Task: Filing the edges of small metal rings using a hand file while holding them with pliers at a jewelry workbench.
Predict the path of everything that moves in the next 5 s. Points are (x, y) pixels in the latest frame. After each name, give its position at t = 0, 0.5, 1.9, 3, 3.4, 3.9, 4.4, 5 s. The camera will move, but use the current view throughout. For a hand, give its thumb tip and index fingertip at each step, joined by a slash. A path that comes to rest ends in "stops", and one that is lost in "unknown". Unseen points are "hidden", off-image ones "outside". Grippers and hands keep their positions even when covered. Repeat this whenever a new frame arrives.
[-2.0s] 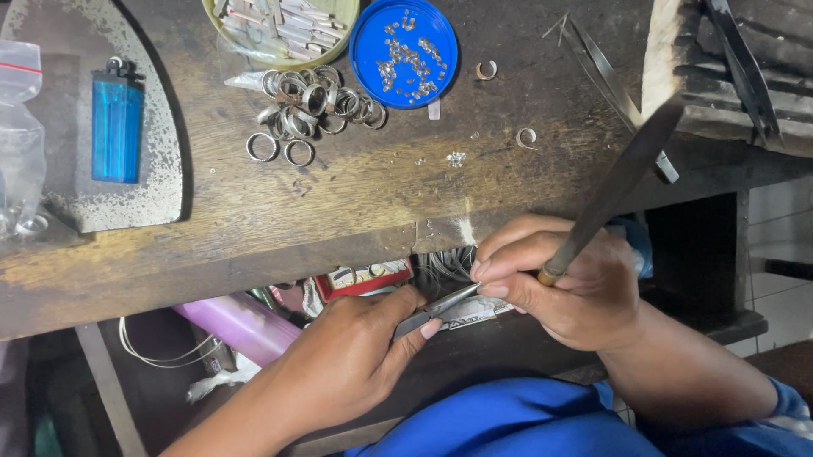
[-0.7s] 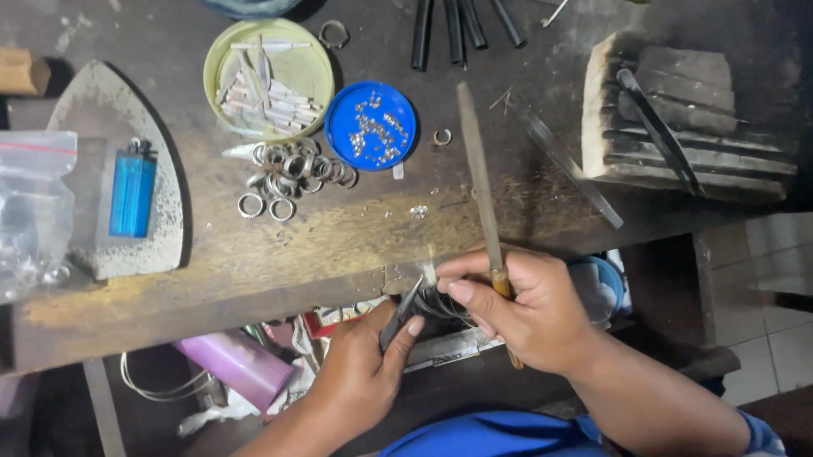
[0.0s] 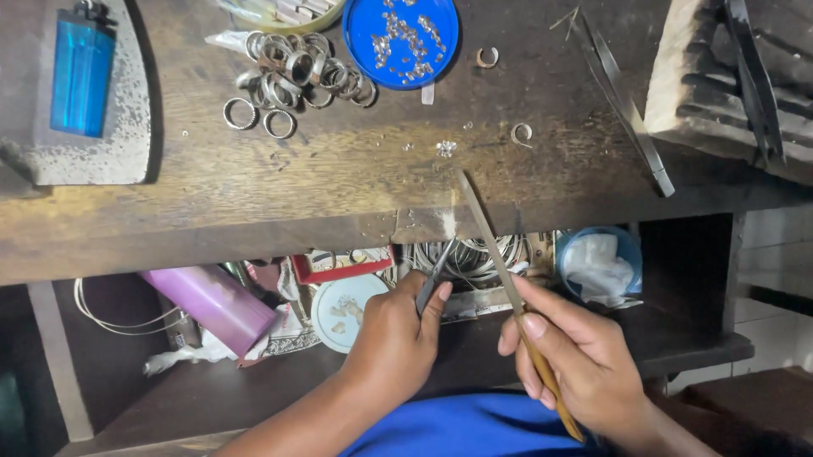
hand file with wooden handle: (511, 294) (487, 311) (523, 215) (531, 214) (530, 212) (527, 212) (535, 213) (538, 213)
needle-nose pliers: (424, 294) (429, 291) (444, 327) (450, 336) stops
tiny metal ring: (455, 239) (455, 234) (500, 282) (507, 293) (506, 290) (505, 290) (509, 291) (510, 294)
left hand: (443, 288)/(428, 308) (448, 285)/(432, 308) (474, 328)/(452, 339) (481, 342)/(462, 350) (480, 341)/(466, 343) (477, 335)/(449, 349) (478, 339)/(454, 351) (479, 341)/(465, 342)
right hand: (534, 326)/(516, 273) (502, 339)/(485, 287) (507, 288)/(521, 217) (518, 292)/(535, 224) (515, 292)/(532, 221) (516, 292)/(530, 221) (515, 297)/(536, 224) (515, 300)/(534, 227)

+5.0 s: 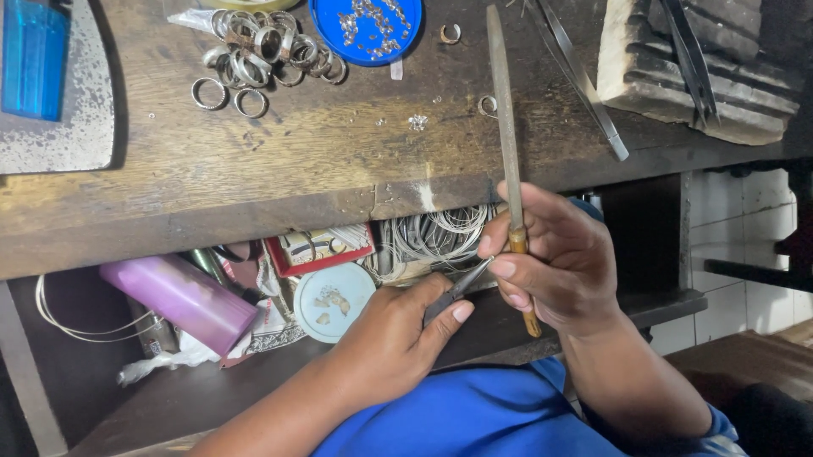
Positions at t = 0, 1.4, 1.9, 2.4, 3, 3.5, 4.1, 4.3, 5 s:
hand file with wooden handle: (512, 175) (499, 285) (470, 281) (460, 276) (448, 250) (460, 235) (525, 265) (515, 274) (480, 245)
needle-nose pliers: (438, 305) (411, 268) (417, 267) (416, 267) (415, 267) (413, 265) (383, 261) stops
tiny metal ring: (492, 258) (432, 208) (433, 209) (437, 205) (435, 204) (436, 205) (435, 222) stops
left hand: (466, 306)/(452, 313) (430, 261)/(417, 289) (433, 263)/(426, 282) (428, 263)/(421, 281) (427, 261)/(422, 281) (428, 263)/(420, 281) (389, 268)/(376, 262) (384, 275)/(376, 262) (381, 271)/(374, 264)
right hand: (497, 261)/(510, 187) (515, 306)/(498, 257) (487, 308)/(468, 263) (476, 306)/(459, 261) (456, 266)/(440, 226) (469, 250)/(453, 218) (550, 283)/(527, 247) (540, 288)/(510, 256) (503, 260)/(478, 225)

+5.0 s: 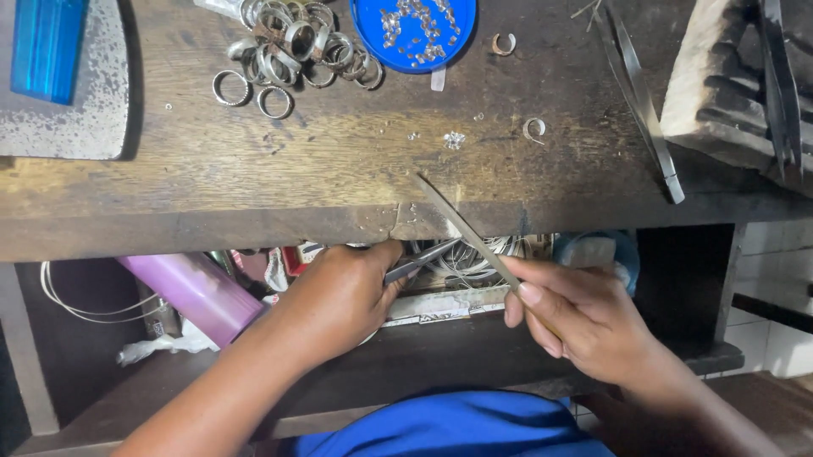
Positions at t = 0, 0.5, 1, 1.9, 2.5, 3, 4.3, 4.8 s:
hand file with wooden handle: (507, 275) (519, 261) (496, 268) (491, 268) (441, 232) (450, 249) (465, 249) (464, 246)
needle-nose pliers: (400, 272) (397, 268) (398, 269) (396, 269) (395, 298) (396, 307) stops
tiny metal ring: (460, 239) (459, 236) (459, 237) (457, 237) (471, 284) (468, 298) stops
left hand: (395, 283)/(389, 274) (400, 280)/(386, 273) (396, 282)/(388, 271) (396, 282)/(386, 273) (401, 309)/(396, 299) (420, 322)/(390, 316) (416, 325)/(399, 316) (413, 321)/(400, 312)
right hand: (530, 296)/(507, 255) (543, 285)/(522, 241) (521, 291)/(497, 250) (515, 292)/(494, 249) (476, 295)/(462, 228) (468, 297)/(477, 247) (476, 301)/(489, 248) (475, 301)/(488, 247)

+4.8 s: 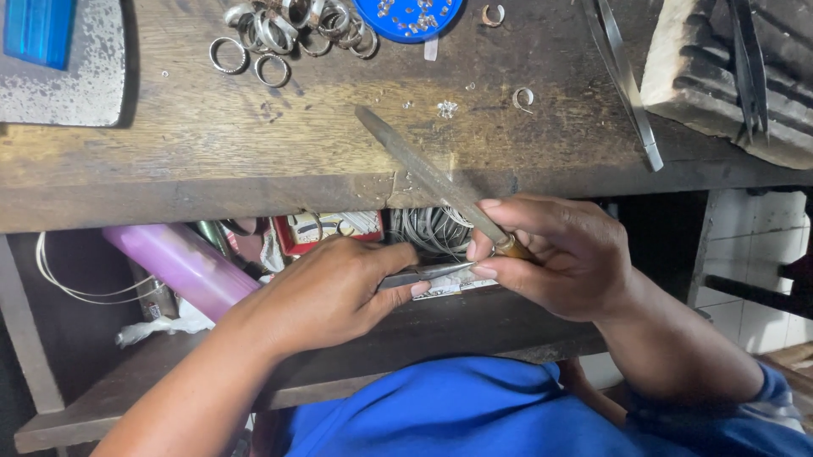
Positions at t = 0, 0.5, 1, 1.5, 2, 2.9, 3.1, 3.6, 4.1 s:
hand file with wooden handle: (467, 209) (467, 208) (461, 208) (498, 177) (534, 274) (519, 271) (494, 239) (506, 252) (507, 250)
needle-nose pliers: (401, 278) (401, 278) (400, 277) (398, 253) (398, 245) stops
tiny metal ring: (474, 264) (473, 263) (471, 260) (459, 223) (454, 213) stops
left hand: (417, 288)/(404, 282) (420, 289)/(404, 280) (421, 287)/(403, 276) (418, 261)/(396, 261) (411, 249)/(389, 251) (402, 254)/(393, 249) (404, 252)/(390, 246) (397, 258)/(389, 243) (393, 257)/(391, 239)
right hand: (478, 264)/(492, 206) (477, 262)/(492, 206) (471, 257)/(488, 204) (505, 233)/(517, 176) (556, 292)/(532, 254) (540, 292)/(523, 256) (513, 259)/(491, 220) (525, 270)/(506, 233) (526, 265)/(504, 230)

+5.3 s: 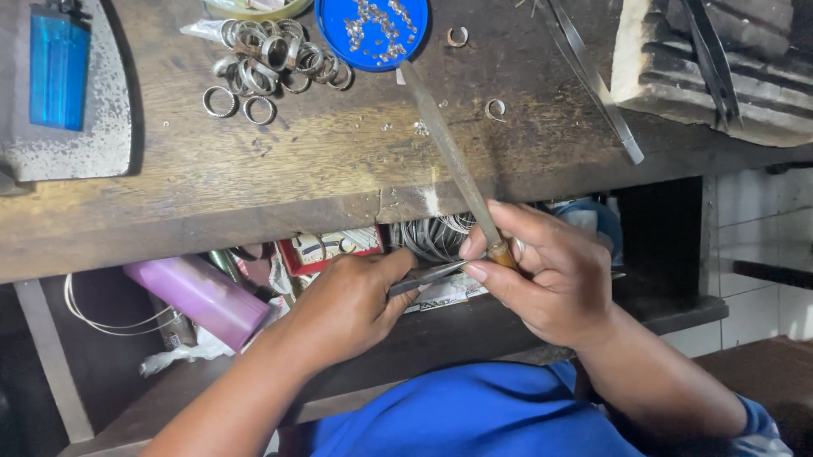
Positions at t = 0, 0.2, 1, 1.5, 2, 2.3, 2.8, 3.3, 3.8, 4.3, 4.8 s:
hand file with wooden handle: (475, 203) (486, 203) (500, 238) (482, 264) (475, 254) (500, 286) (454, 207) (462, 202) (460, 200) (469, 190) (500, 289)
needle-nose pliers: (404, 286) (408, 289) (389, 257) (397, 259) (397, 259) (397, 261) (394, 283) (398, 287) (397, 286) (395, 274) (395, 260)
tiny metal ring: (466, 261) (469, 266) (439, 215) (443, 218) (443, 217) (444, 218) (457, 260) (461, 266) (460, 263) (454, 243) (441, 221)
left hand: (411, 295)/(403, 282) (432, 298)/(407, 294) (404, 259)/(386, 261) (411, 260)/(394, 271) (412, 261)/(392, 273) (412, 263)/(395, 273) (414, 292)/(394, 293) (421, 297)/(406, 291) (422, 296)/(402, 290) (413, 280)/(400, 281) (406, 262)/(393, 267)
right hand: (469, 262)/(488, 202) (474, 260)/(477, 223) (519, 269)/(500, 219) (500, 283)/(475, 243) (493, 269)/(470, 234) (518, 304)/(496, 265) (464, 265)/(464, 200) (459, 267)/(473, 204) (459, 269)/(474, 200) (465, 255)/(471, 188) (522, 309)/(499, 271)

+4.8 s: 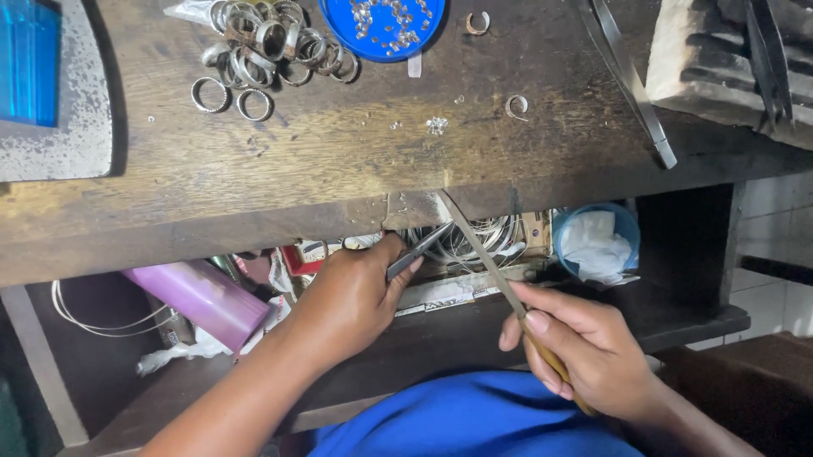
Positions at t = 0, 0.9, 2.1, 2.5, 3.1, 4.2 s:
hand file with wooden handle: (513, 301) (500, 293) (482, 230) (554, 142) (543, 83) (552, 72)
needle-nose pliers: (400, 264) (403, 265) (417, 301) (408, 307) (271, 194) (238, 204)
tiny metal ring: (451, 223) (453, 219) (482, 280) hidden hidden hidden
left hand: (413, 267)/(398, 270) (417, 267)/(399, 273) (440, 309)/(420, 309) (437, 315)/(423, 310) (330, 196)/(337, 222) (308, 217)/(322, 221)
right hand: (536, 322)/(513, 281) (521, 318)/(499, 278) (482, 290)/(488, 224) (538, 226)/(560, 127) (513, 158)/(540, 48) (533, 136)/(551, 37)

